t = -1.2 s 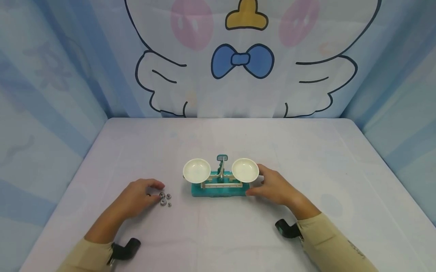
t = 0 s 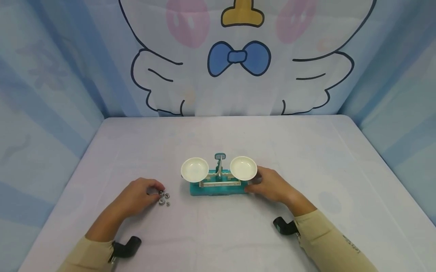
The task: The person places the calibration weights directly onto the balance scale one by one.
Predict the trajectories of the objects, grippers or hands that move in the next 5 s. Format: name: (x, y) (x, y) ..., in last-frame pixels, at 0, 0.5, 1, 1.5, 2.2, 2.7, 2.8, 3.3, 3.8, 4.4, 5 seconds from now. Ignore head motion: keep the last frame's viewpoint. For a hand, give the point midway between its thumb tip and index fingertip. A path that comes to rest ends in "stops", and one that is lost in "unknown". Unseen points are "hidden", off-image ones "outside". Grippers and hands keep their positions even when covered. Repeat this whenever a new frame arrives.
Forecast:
medium silver calibration weight: (161, 193) (161, 193) (161, 193) (162, 192) (166, 181) (178, 170) (180, 168) (188, 165) (192, 164) (194, 166) (194, 167)
left hand: (165, 193) (164, 194) (164, 193) (165, 193) (168, 181) (181, 169) (183, 167) (191, 164) (195, 164) (197, 165) (191, 166)

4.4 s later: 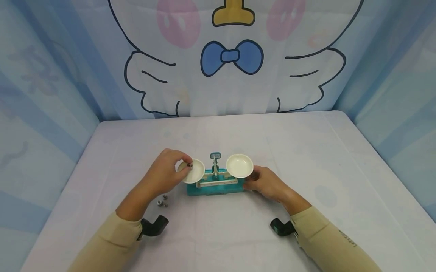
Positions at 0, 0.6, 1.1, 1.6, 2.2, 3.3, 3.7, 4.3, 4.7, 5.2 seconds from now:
medium silver calibration weight: (159, 202) (159, 202) (159, 202) (159, 202) (158, 201) (164, 185) (178, 172) (193, 173) (196, 174) (197, 174)
left hand: (193, 165) (187, 166) (173, 176) (164, 197) (164, 203) (168, 185) (181, 172) (195, 174) (199, 175) (199, 175)

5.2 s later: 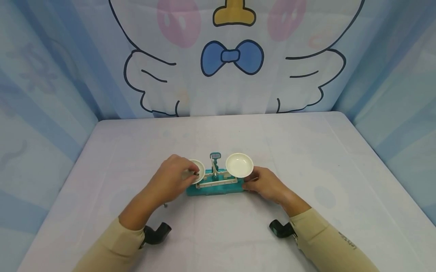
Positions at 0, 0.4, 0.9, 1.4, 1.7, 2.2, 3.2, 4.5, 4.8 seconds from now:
small silver calibration weight: (164, 197) (164, 197) (164, 197) (164, 197) (164, 197) (164, 196) (174, 176) (198, 165) (197, 166)
left hand: (199, 175) (186, 174) (168, 185) (163, 192) (166, 194) (168, 197) (177, 175) (201, 165) (201, 166)

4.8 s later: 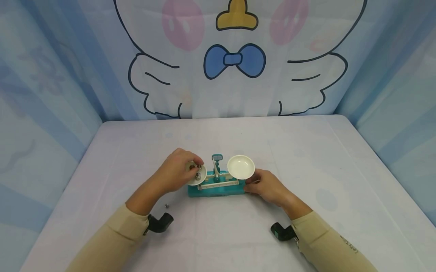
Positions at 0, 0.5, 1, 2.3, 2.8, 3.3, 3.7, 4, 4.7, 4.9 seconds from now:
left hand: (203, 167) (202, 168) (202, 168) (186, 169) (173, 188) (167, 205) stops

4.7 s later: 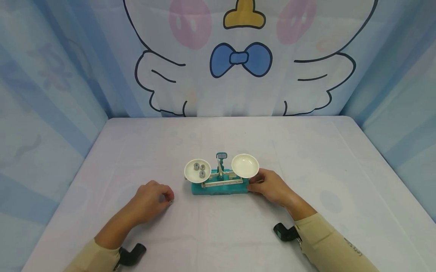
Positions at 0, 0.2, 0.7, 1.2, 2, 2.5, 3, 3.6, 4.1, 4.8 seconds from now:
tiny silver calibration weight: (170, 201) (170, 201) (170, 197) (175, 187) (191, 171) (196, 170) (196, 171) stops
left hand: (172, 202) (172, 202) (172, 198) (177, 188) (192, 171) (195, 171) (196, 172) (184, 173) (167, 178) (153, 195)

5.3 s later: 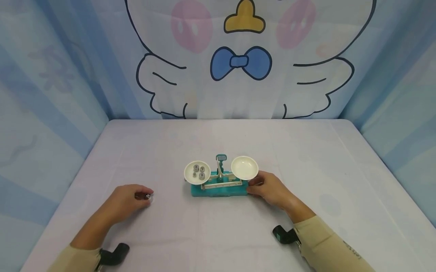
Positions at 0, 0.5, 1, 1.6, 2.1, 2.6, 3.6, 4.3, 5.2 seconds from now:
large silver calibration weight: (149, 197) (152, 191) (165, 185) (189, 175) (218, 160) (242, 159) (247, 164) stops
left hand: (154, 198) (159, 192) (171, 183) (192, 174) (222, 161) (245, 160) (250, 165) stops

